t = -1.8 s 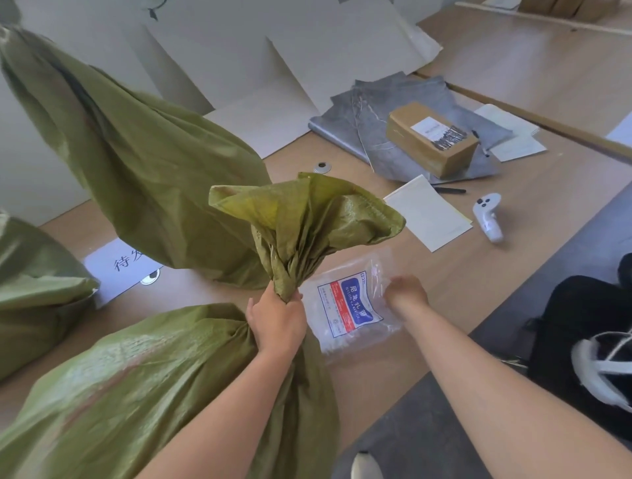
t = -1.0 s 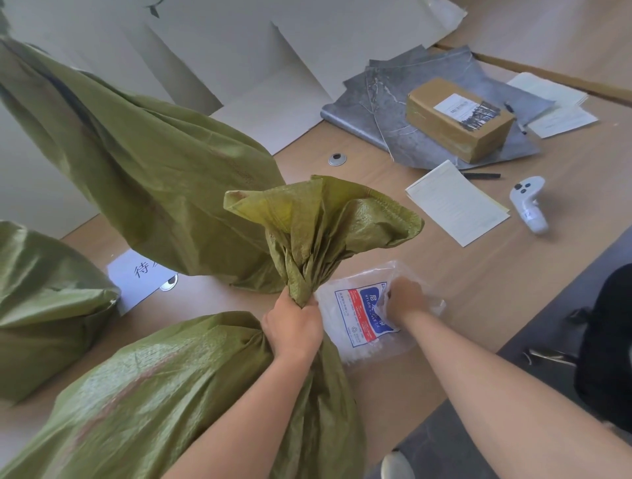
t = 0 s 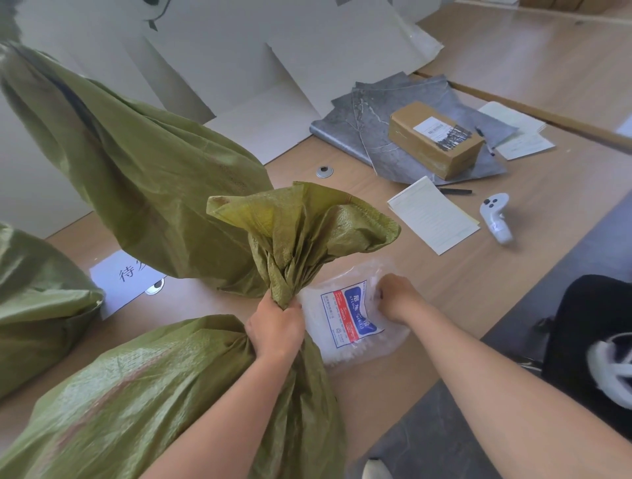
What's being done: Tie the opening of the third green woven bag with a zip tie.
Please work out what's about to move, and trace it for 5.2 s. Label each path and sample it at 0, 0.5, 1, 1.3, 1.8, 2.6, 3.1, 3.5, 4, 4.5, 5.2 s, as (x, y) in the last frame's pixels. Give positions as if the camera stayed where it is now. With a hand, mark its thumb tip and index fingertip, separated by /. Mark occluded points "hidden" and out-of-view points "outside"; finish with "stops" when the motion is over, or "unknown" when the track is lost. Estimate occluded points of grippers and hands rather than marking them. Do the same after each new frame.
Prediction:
green woven bag: (197, 385) (182, 396) (58, 452) outside hidden outside outside hidden outside outside outside
white zip tie: hidden (354, 251) (53, 198) outside hidden hidden hidden hidden hidden hidden hidden
left hand: (289, 301)/(294, 294) (243, 278)/(256, 285) outside/(6, 249) outside unknown
right hand: (380, 297)/(384, 305) (349, 234)/(352, 241) (103, 186)/(99, 204) outside unknown

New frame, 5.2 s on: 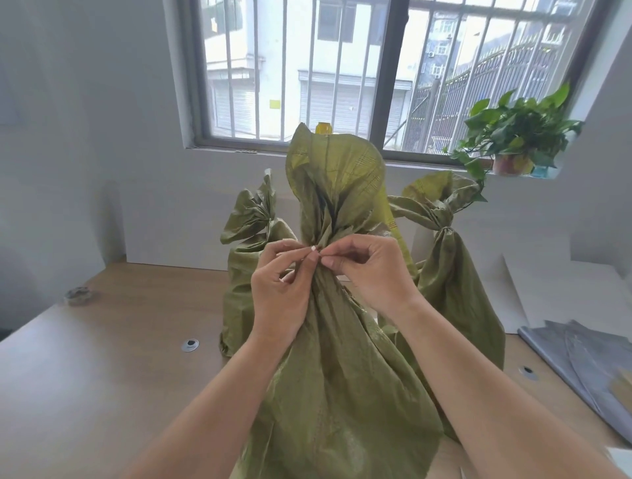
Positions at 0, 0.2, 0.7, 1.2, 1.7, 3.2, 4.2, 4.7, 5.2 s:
green woven bag: (338, 375) (340, 373) (339, 370) (337, 374) (337, 373) (328, 364) stops
white zip tie: (314, 249) (314, 249) (320, 253) (323, 260) (321, 259) (326, 262) (328, 265) (329, 264) (322, 262)
left hand: (312, 257)/(314, 251) (314, 259)/(315, 250) (315, 261)/(320, 250) (318, 267)/(324, 262) (313, 265)/(318, 257) (314, 261)/(322, 256) (317, 265)/(325, 260) (315, 263)/(325, 252) (317, 263)/(321, 250)
right hand: (325, 261)/(323, 255) (328, 262)/(325, 253) (325, 262)/(322, 255) (326, 257)/(342, 254) (335, 263)/(326, 257) (340, 261)/(331, 261) (349, 265)/(334, 265) (351, 264)/(335, 264) (333, 263)/(326, 260)

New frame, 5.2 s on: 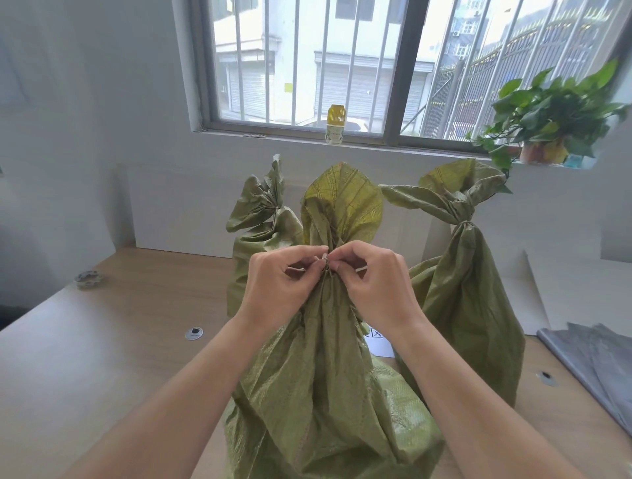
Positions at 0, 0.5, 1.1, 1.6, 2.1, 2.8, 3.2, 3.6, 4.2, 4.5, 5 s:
green woven bag: (328, 375) (321, 374) (319, 371) (316, 369) (316, 368) (317, 368) (318, 367) (321, 367) (316, 374) (317, 374) (323, 383)
white zip tie: (325, 260) (321, 261) (322, 262) (322, 262) (321, 261) (322, 263) (324, 263) (327, 264) (323, 267) (325, 277) (328, 279)
left hand: (319, 261)/(324, 247) (319, 267)/(318, 253) (318, 269)/(321, 258) (320, 271)/(321, 264) (319, 268)/(317, 265) (320, 270)/(322, 265) (320, 270)/(323, 264) (320, 271)/(324, 268) (316, 282)/(322, 276) (318, 285)/(324, 277) (331, 292)/(326, 295)
right hand: (337, 262)/(329, 259) (329, 267)/(327, 263) (331, 267)/(351, 270) (332, 268)/(353, 268) (330, 266)/(350, 268) (331, 269)/(351, 273) (330, 268)/(351, 273) (328, 267)/(342, 270) (328, 276)/(333, 257) (328, 269)/(324, 267) (326, 261)/(315, 265)

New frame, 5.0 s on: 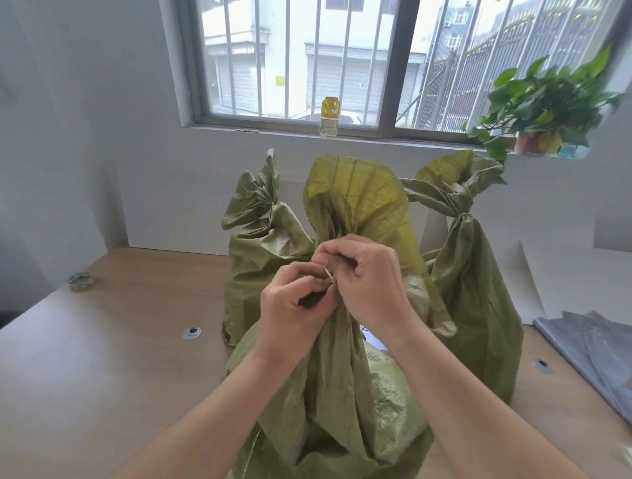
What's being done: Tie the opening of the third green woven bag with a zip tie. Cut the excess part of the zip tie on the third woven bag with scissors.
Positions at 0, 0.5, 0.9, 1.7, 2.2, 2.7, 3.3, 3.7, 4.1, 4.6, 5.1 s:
green woven bag: (326, 380) (325, 373) (319, 376) (320, 384) (319, 392) (310, 396) (280, 391) stops
white zip tie: (330, 276) (310, 261) (308, 275) (322, 284) (323, 283) (276, 249) (258, 253) stops
red-handled scissors: hidden hidden hidden hidden hidden hidden outside outside outside outside (523, 447)
left hand: (333, 288)/(328, 292) (320, 271)/(320, 272) (303, 277)/(307, 288) (324, 294)/(324, 295) (338, 302)/(335, 299) (378, 313)/(349, 273) (492, 407)/(477, 374) (520, 465)/(504, 432) outside outside (487, 441)/(487, 425)
right hand: (328, 258)/(317, 261) (329, 281)/(328, 279) (316, 293)/(317, 291) (336, 305)/(337, 304) (351, 304)/(346, 295) (398, 327)/(396, 314) (506, 416)/(503, 405) outside/(530, 470) outside outside (489, 435)/(504, 444)

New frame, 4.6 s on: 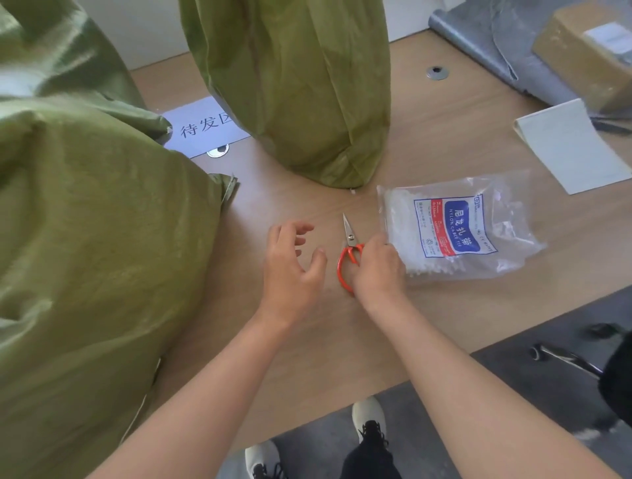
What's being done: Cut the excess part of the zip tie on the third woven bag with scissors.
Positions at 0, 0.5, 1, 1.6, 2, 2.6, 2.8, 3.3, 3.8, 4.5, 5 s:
green woven bag: (89, 257) (89, 257) (89, 257) (89, 257) (89, 257) (89, 257) (38, 186) (27, 184) (27, 182) (46, 191) (61, 229)
red-handled scissors: (351, 252) (300, 127) hidden hidden hidden hidden hidden hidden hidden hidden hidden
left hand: (319, 249)/(315, 229) (259, 153)/(249, 124) unknown
right hand: (356, 250)/(372, 248) (295, 152)/(323, 156) outside unknown

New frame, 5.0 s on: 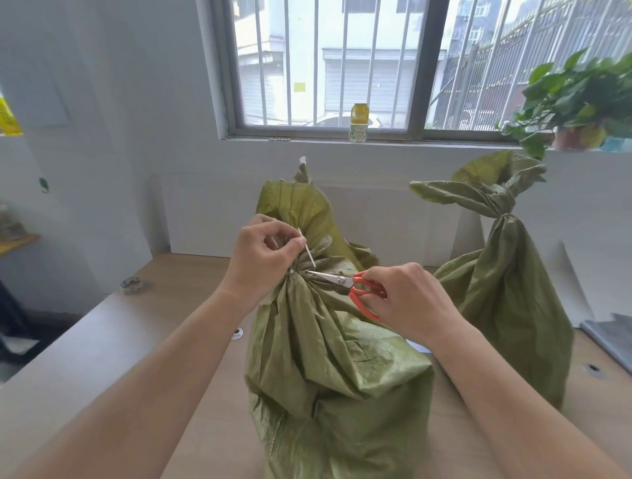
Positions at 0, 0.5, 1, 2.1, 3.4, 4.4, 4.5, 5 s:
green woven bag: (331, 365) (331, 365) (331, 365) (331, 365) (331, 365) (331, 365) (331, 365) (315, 359)
white zip tie tail piece: (307, 249) (303, 255) (360, 280) hidden outside hidden hidden hidden
red-handled scissors: (354, 284) (358, 283) (411, 297) (565, 458) outside hidden hidden hidden
left hand: (304, 238)/(303, 242) (296, 243)/(296, 250) (352, 273)/(353, 277) (510, 445)/(514, 443) (514, 464)/(511, 460) (396, 239)/(401, 239) (354, 227)/(368, 232) (279, 262)/(268, 284)
right hand: (360, 289)/(366, 293) (359, 292)/(369, 297) (413, 311)/(413, 302) (562, 472)/(567, 462) outside (453, 245)/(431, 262) (411, 235)/(394, 258) (263, 310)/(294, 280)

